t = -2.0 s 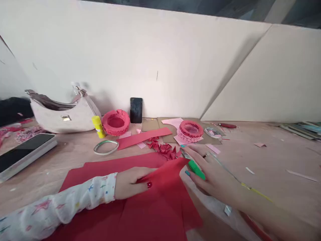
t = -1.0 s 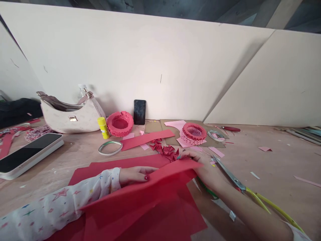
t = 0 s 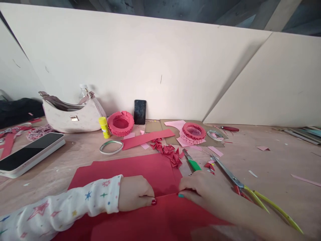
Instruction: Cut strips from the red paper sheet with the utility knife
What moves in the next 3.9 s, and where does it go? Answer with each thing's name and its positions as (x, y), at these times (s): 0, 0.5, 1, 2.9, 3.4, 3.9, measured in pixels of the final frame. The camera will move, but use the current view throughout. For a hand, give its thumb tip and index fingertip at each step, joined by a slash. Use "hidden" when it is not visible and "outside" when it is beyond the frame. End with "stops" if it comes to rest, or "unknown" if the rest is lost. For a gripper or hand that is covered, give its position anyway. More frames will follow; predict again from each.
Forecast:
folded red paper strip: (163, 216) (171, 191) (161, 178) (148, 168) stops
green utility knife: (194, 165) (194, 165) (194, 165) hidden hidden (183, 239)
left hand: (156, 202)/(143, 207) (142, 161)/(129, 161) (134, 136)/(133, 143) (147, 174)/(158, 168) (148, 172)/(156, 164) (149, 178)/(157, 166)
right hand: (185, 188)/(187, 198) (211, 187)/(208, 193) (188, 186)/(180, 185) unknown

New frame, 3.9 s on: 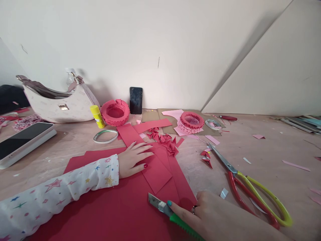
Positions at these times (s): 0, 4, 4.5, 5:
green utility knife: (176, 218) hidden (174, 208) (175, 210)
left hand: (146, 166)/(154, 155) (143, 188)/(162, 183) (147, 197)/(162, 179) (146, 197)/(162, 178)

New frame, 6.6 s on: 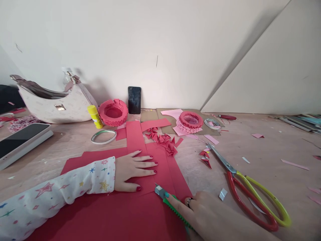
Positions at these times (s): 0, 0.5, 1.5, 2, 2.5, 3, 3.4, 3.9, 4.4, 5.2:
folded red paper strip: (139, 154) (139, 154) (140, 155) (138, 155) (139, 156) (139, 157) (139, 158) stops
green utility knife: (175, 210) (177, 207) (180, 202) (177, 198) (180, 206) (175, 206) (172, 206) (172, 205) (173, 209) (172, 202)
left hand: (140, 190)/(157, 174) (139, 192)/(157, 174) (139, 193)/(157, 170) (141, 199)/(156, 166) unknown
right hand: (190, 219)/(169, 192) (195, 217)/(171, 192) (196, 213)/(171, 189) (192, 208)/(169, 183) (197, 213)/(172, 190) (189, 216)/(167, 190) (186, 214)/(164, 189) (189, 215)/(166, 190) (188, 218)/(165, 192) (188, 212)/(167, 187)

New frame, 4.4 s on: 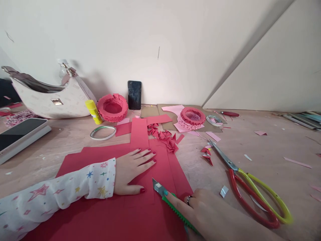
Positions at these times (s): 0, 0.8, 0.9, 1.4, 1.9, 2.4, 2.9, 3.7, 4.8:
folded red paper strip: (139, 158) (140, 158) (140, 158) (140, 163) (140, 163) (138, 167) (138, 169) (138, 187) (137, 183)
green utility knife: (176, 210) (176, 202) (176, 202) (172, 208) (174, 203) (173, 210) (173, 204) (175, 214) (174, 206)
left hand: (143, 191)/(157, 162) (144, 193)/(157, 164) (143, 193)/(157, 164) (145, 192)/(157, 161) (144, 195)/(156, 162) (147, 189)/(156, 160) (147, 191)/(156, 159) (141, 176)/(150, 174) (143, 196)/(156, 164)
right hand: (192, 218)/(169, 191) (193, 213)/(170, 186) (192, 214)/(169, 186) (184, 217)/(165, 190) (191, 215)/(170, 190) (185, 218)/(168, 191) (187, 216)/(166, 188) (189, 223)/(168, 198) (191, 217)/(173, 196)

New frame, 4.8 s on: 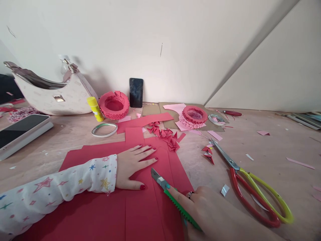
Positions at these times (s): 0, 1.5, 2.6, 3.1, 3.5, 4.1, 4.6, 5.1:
folded red paper strip: (138, 178) hidden (138, 182) (136, 180) (136, 180) (136, 180) (135, 186) hidden
green utility knife: (176, 202) (173, 208) (174, 207) (170, 208) (169, 204) (169, 200) stops
right hand: (192, 213)/(175, 192) (184, 218)/(169, 189) (185, 216)/(169, 187) (182, 221)/(163, 192) (182, 217)/(165, 188) (183, 211)/(161, 181) (189, 215)/(166, 187) (187, 215)/(164, 186)

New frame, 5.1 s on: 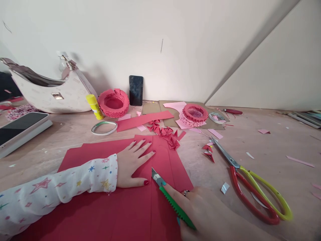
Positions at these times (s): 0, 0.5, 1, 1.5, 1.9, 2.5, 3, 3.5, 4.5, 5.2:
green utility knife: (173, 201) (173, 198) (172, 199) (174, 192) (176, 200) (176, 191) (176, 191) (175, 192) (175, 200) (174, 197)
right hand: (190, 216)/(166, 186) (192, 215)/(170, 189) (188, 213)/(165, 185) (188, 206)/(172, 185) (190, 213)/(171, 185) (191, 203)/(176, 183) (190, 204)/(175, 185) (190, 205)/(172, 183) (194, 215)/(172, 190) (193, 211)/(171, 183)

